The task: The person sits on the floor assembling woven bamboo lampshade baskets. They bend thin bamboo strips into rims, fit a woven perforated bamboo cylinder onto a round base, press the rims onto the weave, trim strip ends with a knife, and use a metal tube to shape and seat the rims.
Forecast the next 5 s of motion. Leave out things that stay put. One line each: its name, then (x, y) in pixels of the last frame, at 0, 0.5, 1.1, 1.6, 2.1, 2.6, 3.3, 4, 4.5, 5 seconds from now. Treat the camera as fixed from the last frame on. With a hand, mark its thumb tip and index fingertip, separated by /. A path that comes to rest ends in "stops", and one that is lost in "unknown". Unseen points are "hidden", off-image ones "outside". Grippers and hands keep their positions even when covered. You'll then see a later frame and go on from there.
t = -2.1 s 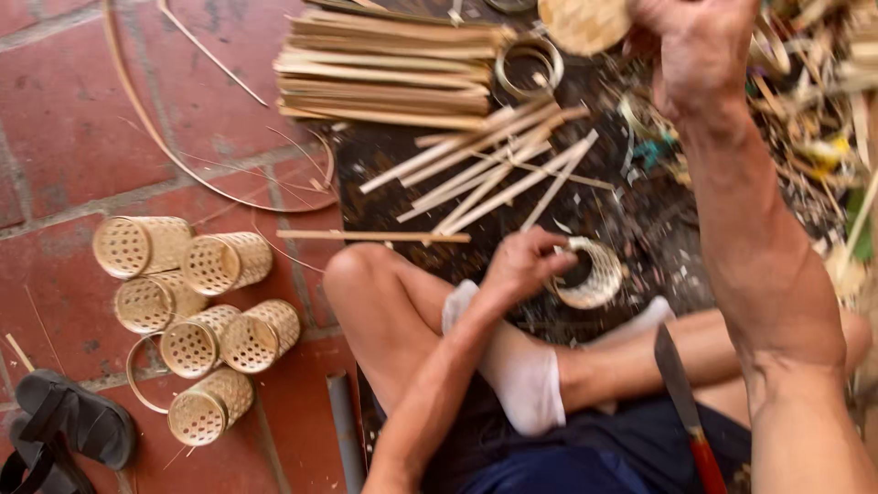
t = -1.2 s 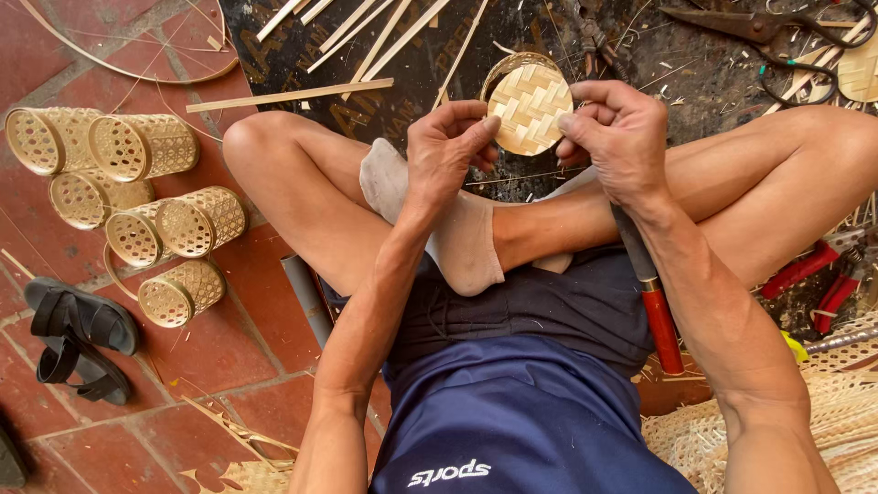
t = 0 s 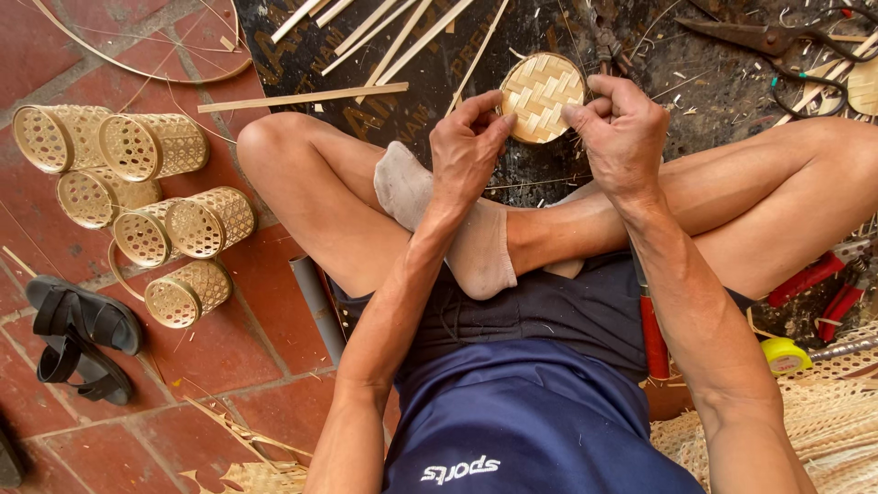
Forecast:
round woven bamboo base: (543, 99) (543, 101) (543, 100) (545, 86) (544, 92) (533, 79) (528, 70) (529, 113) (531, 108) (536, 102)
perforated woven bamboo cylinder: (543, 95) (543, 96) (543, 97) (544, 84) (542, 91) (532, 79) (528, 69) (529, 111) (531, 107) (536, 100)
left hand: (510, 114)/(499, 92) (510, 119)/(500, 94) (513, 117)/(502, 98) (538, 120)/(498, 62) (534, 119)/(499, 73) (535, 96)/(492, 60) (526, 84)/(490, 48) (529, 106)/(499, 69) (527, 102)/(499, 64) (536, 95)/(510, 56)
right hand: (568, 107)/(585, 82) (568, 110)/(587, 82) (569, 109)/(583, 84) (565, 90)/(573, 70) (552, 92)/(576, 89) (537, 77)/(572, 69) (530, 65)/(563, 52) (544, 92)/(544, 70) (550, 93)/(552, 64) (563, 72)/(563, 57)

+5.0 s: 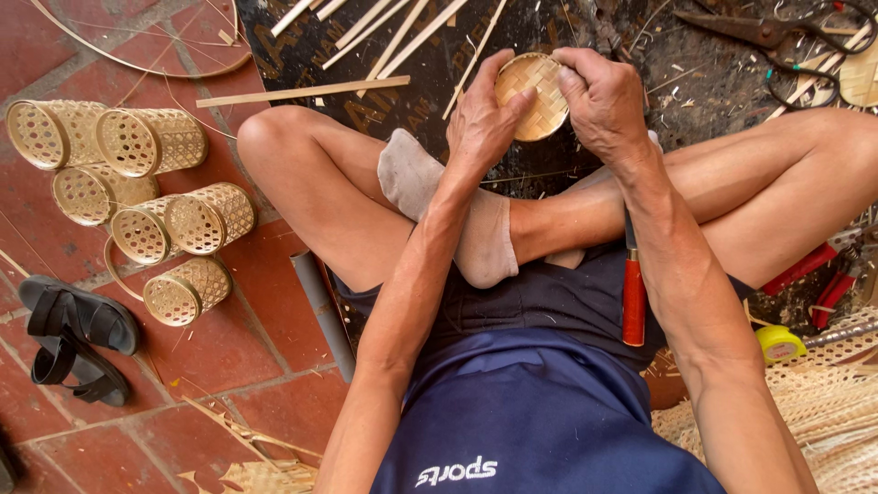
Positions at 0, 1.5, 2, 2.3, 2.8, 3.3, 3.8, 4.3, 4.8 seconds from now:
round woven bamboo base: (532, 97) (538, 99) (528, 81) (529, 82) (536, 94) (553, 83) (543, 85) (531, 79) (531, 79)
perforated woven bamboo cylinder: (532, 96) (537, 100) (530, 74) (531, 84) (535, 96) (547, 83) (538, 88) (529, 81) (529, 81)
grey tube: (324, 314) (324, 314) (324, 314) (324, 314) (324, 314) (324, 314) (324, 314) (324, 314) (359, 321)
left hand: (532, 91)/(506, 52) (511, 132)/(503, 79) (531, 123)/(514, 64) (516, 103)/(504, 62) (499, 104)/(490, 77) (485, 106)/(485, 79) (486, 81)/(488, 67) (385, 48)/(393, 56) (307, 195)/(300, 187)
right hand: (559, 67)/(559, 53) (583, 106)/(572, 92) (611, 95)/(606, 76) (584, 105)/(586, 84) (562, 79)/(570, 89) (569, 90)/(566, 76) (555, 98)/(554, 85) (643, 80)/(648, 66) outside/(536, 16)

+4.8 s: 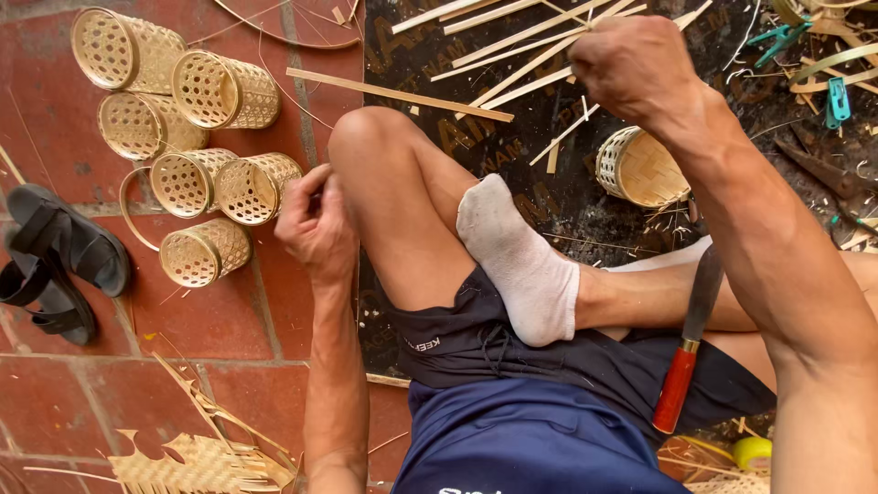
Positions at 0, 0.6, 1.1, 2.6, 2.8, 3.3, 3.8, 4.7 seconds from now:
grey tube: (358, 318) (358, 321) (335, 289) (646, 206) (637, 202) (632, 205) (651, 230) (680, 401)
thin bamboo strip: (530, 32) (568, 24) (775, 117) (678, 365) (644, 369) (678, 374) (687, 395) (678, 334)
left hand: (333, 177)/(329, 168) (369, 312)/(349, 305) (358, 279)/(332, 270) (555, 224)/(596, 222) (541, 229)/(584, 250) (558, 257)/(607, 261) (574, 245)/(597, 286) (591, 367)/(598, 370)
right hand: (590, 47)/(600, 77) (537, 36)/(556, 38) (735, 66)/(742, 58) (779, 465)/(797, 435) (706, 472)/(723, 464) outside/(817, 492) outside/(786, 486) (604, 155)/(591, 180)

